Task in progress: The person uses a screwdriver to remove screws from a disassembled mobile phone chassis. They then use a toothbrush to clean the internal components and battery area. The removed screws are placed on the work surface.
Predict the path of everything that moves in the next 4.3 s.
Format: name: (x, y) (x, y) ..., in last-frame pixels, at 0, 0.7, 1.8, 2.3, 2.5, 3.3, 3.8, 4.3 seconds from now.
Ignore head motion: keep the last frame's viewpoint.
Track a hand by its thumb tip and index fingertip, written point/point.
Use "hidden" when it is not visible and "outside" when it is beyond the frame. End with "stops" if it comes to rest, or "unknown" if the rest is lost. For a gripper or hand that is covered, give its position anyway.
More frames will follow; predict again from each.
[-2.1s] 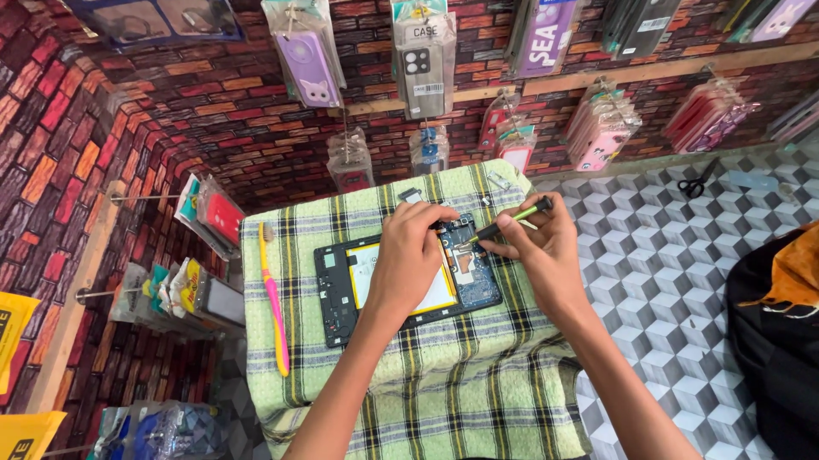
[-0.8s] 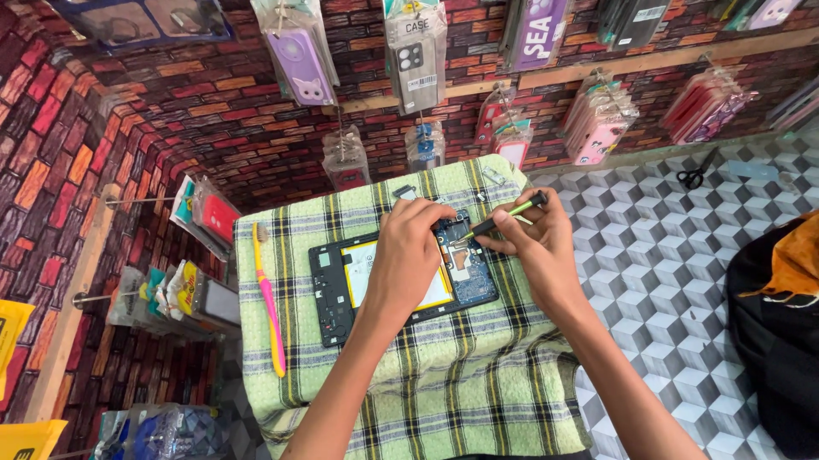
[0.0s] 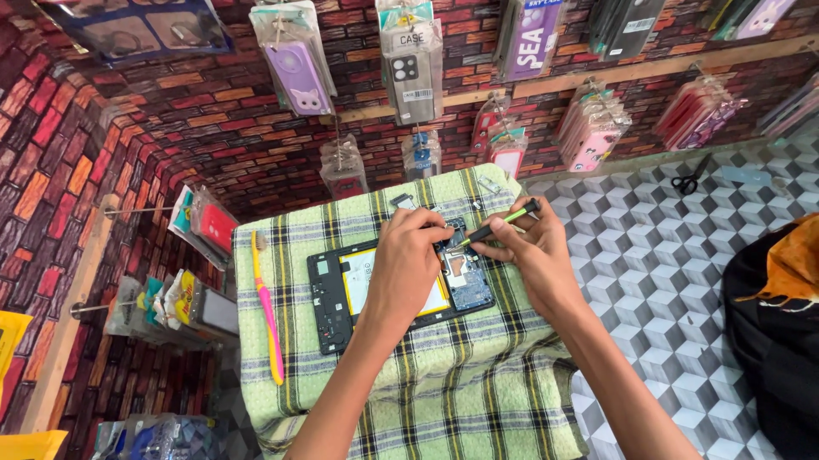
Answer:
green and black screwdriver: (499, 224) (503, 223) (516, 218) stops
blue circuit board: (459, 267) (459, 267) (459, 267) (459, 267) (459, 267) (461, 267) (456, 260) (419, 237)
left hand: (431, 244)/(449, 231) (430, 244)/(448, 231) (440, 240)/(447, 217) (451, 239)/(452, 218) (450, 237)/(453, 218) (446, 238)/(451, 210) (446, 228)/(449, 206) (385, 205)/(388, 177)
right hand: (497, 220)/(512, 212) (499, 222)/(515, 212) (511, 213)/(532, 213) stops

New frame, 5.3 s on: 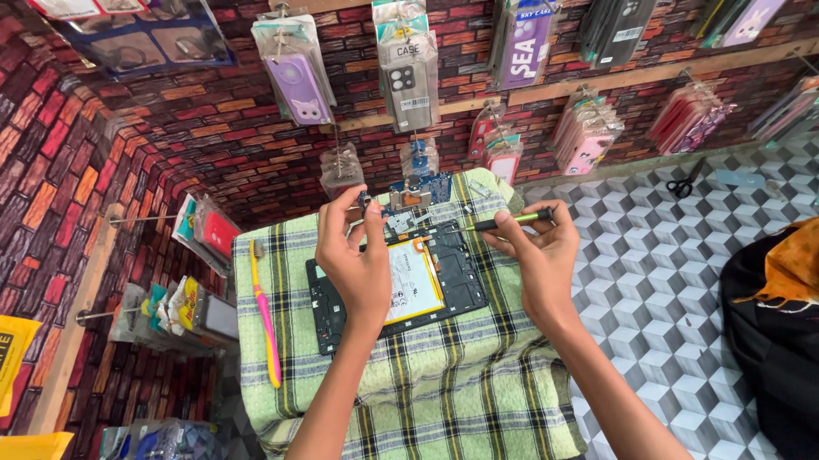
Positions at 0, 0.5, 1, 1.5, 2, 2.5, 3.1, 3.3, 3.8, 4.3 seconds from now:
blue circuit board: (409, 195) (411, 194) (411, 194) (385, 198) (325, 220) (332, 226) (352, 221) stops
left hand: (374, 204)/(368, 187) (377, 205)/(372, 195) (377, 205)/(372, 196) (344, 208)/(335, 197) (292, 228)/(282, 206) (300, 233)/(295, 209) (338, 241)/(308, 206) (350, 241)/(329, 199) (354, 235)/(347, 198) (335, 249)/(340, 201)

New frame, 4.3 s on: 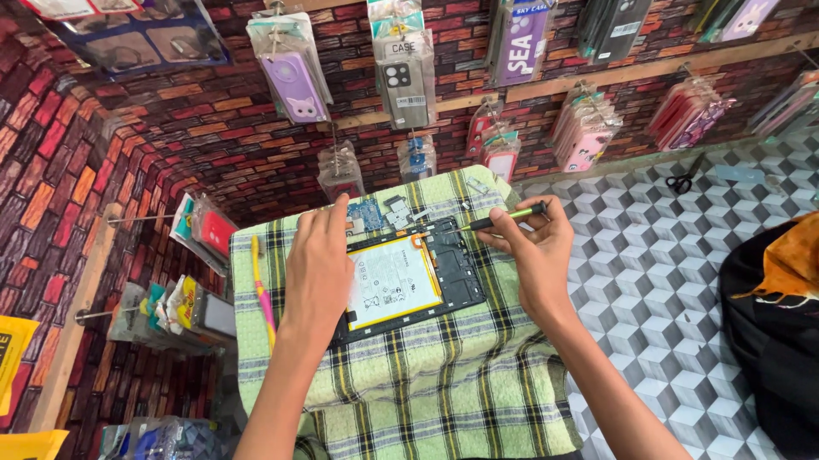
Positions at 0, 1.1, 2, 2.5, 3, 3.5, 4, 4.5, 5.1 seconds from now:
green and black screwdriver: (502, 218) (530, 208) (528, 208) (526, 208) (524, 209) (514, 214) stops
left hand: (334, 247)/(340, 199) (373, 230)/(356, 207) (355, 247)/(311, 191) (358, 245)/(326, 195) (371, 246)/(373, 201) (399, 249)/(414, 231) (396, 261)/(424, 229) (398, 247)/(413, 233) (397, 262)/(432, 231)
right hand: (498, 213)/(517, 209) (533, 201)/(553, 201) (531, 200)/(548, 198) (528, 201)/(545, 198) (525, 202)/(544, 198) (512, 206)/(530, 201) stops

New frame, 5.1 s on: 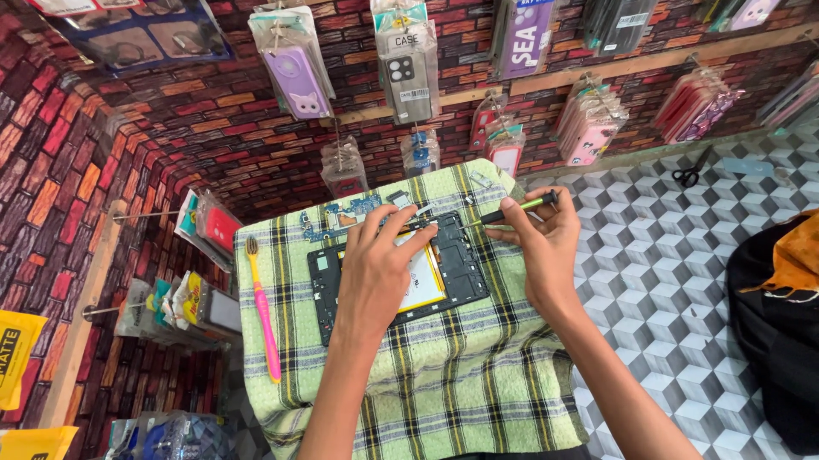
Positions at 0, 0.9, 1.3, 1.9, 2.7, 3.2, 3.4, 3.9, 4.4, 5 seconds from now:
green and black screwdriver: (512, 211) (513, 211) (513, 213) (512, 213) (514, 213) (528, 205) stops
left hand: (395, 259)/(430, 227) (396, 262)/(424, 229) (396, 265)/(431, 228) (397, 249)/(417, 233) (395, 250)/(421, 224) (391, 245)/(411, 218) (402, 247)/(419, 228) (406, 254)/(434, 227) (428, 245)/(425, 219) (422, 238)/(421, 209)
right hand: (508, 202)/(526, 198) (509, 203)/(527, 199) (508, 204)/(527, 200) (508, 204)/(527, 201) (510, 204)/(528, 200) (524, 204)/(543, 198) stops

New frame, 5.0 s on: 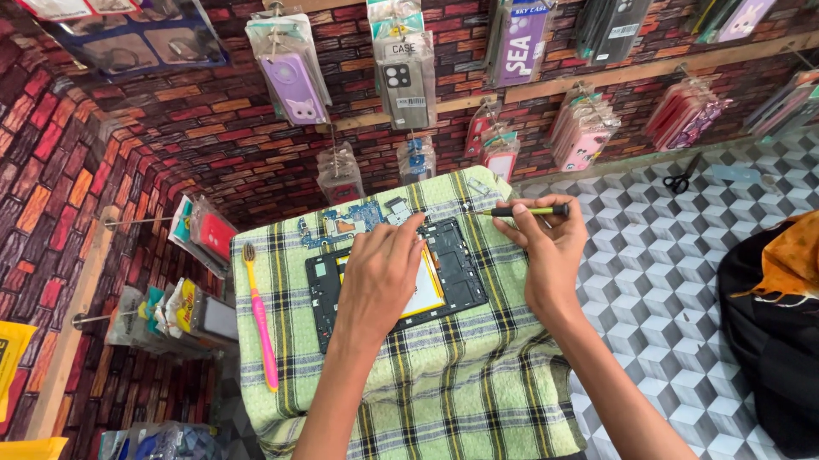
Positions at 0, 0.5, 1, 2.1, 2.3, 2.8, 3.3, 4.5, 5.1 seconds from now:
left hand: (421, 244)/(420, 215) (400, 258)/(422, 236) (403, 252)/(419, 240) (419, 247)/(412, 236) (416, 242)/(410, 243) (407, 239)/(401, 237) (406, 251)/(417, 237) (418, 248)/(415, 241) (422, 251)/(419, 241)

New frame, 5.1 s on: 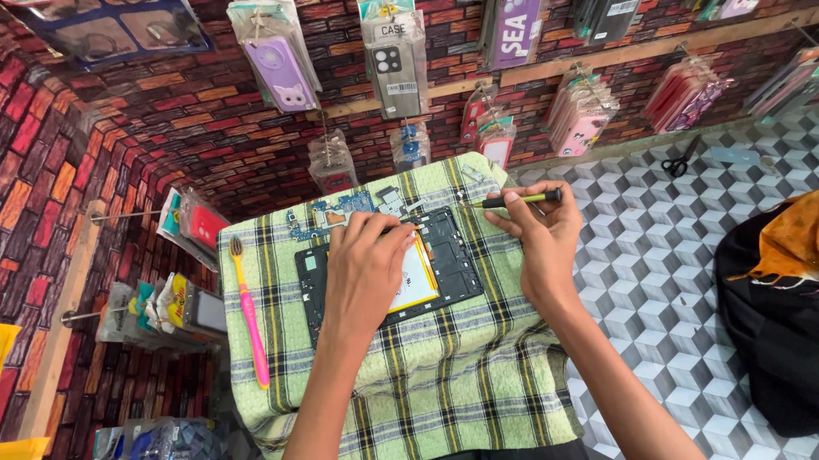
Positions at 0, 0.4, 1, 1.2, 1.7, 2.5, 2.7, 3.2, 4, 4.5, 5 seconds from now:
green and black screwdriver: (513, 201) (512, 201) (512, 202) (511, 199) (513, 199) (506, 201) (494, 204) (475, 212) stops
blue circuit board: (331, 215) (331, 215) (331, 215) (331, 215) (331, 215) (331, 215) (331, 215) (344, 218) (397, 256) (383, 260) (376, 265)
left hand: (413, 240)/(410, 229) (413, 240)/(409, 231) (411, 237)/(410, 231) (414, 238)/(410, 231) (411, 238)/(408, 228) (350, 218)/(346, 189) (335, 226)/(313, 187) (348, 225)/(327, 199) (397, 274)/(396, 261) (303, 289)/(239, 258) (258, 292)/(230, 254)
right hand: (513, 194)/(527, 192) (512, 195)/(526, 192) (511, 197)/(527, 192) (509, 197)/(526, 191) (507, 202)/(524, 204) (499, 206)/(517, 205) (489, 209)/(496, 204) (493, 212)/(492, 205) (499, 206)/(496, 203) (477, 218)/(480, 212) (413, 282)/(404, 259)

